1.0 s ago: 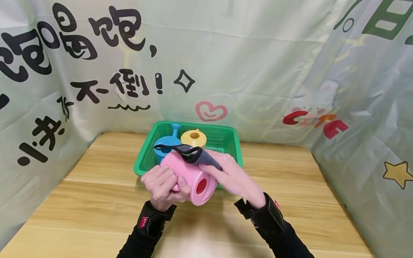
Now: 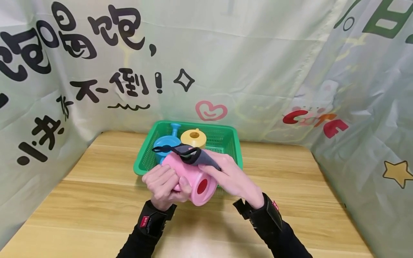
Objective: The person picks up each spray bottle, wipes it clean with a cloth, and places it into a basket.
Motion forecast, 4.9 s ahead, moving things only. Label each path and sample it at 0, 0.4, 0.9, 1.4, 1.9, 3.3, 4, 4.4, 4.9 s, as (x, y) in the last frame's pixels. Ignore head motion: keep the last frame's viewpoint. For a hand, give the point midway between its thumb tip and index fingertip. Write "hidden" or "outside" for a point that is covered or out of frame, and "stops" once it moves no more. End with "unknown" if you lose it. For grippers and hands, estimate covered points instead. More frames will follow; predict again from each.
pink watering can: (190, 178) (188, 178) (193, 182) (193, 179) (194, 182) (196, 185) (195, 181) stops
dark gray cloth: (196, 156) (202, 157) (196, 160) (201, 155) (198, 159) (199, 160) (206, 156) stops
right hand: (198, 162) (203, 162) (198, 164) (201, 162) (204, 163) (206, 164) stops

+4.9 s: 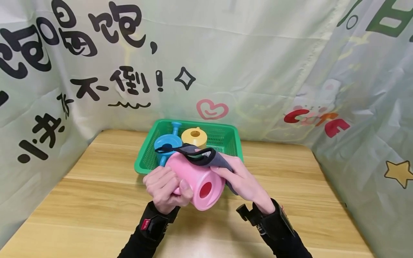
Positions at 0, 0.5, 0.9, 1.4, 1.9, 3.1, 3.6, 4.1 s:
pink watering can: (195, 181) (195, 180) (194, 177) (190, 170) (188, 165) (192, 152) (213, 147) hidden
dark gray cloth: (206, 157) (207, 155) (220, 155) (249, 147) (278, 145) (292, 155) (289, 154) hidden
left hand: (180, 187) (183, 185) (177, 182) (176, 174) (174, 165) (175, 151) (204, 150) unknown
right hand: (209, 163) (211, 164) (224, 163) (279, 135) (309, 135) (319, 146) (303, 143) unknown

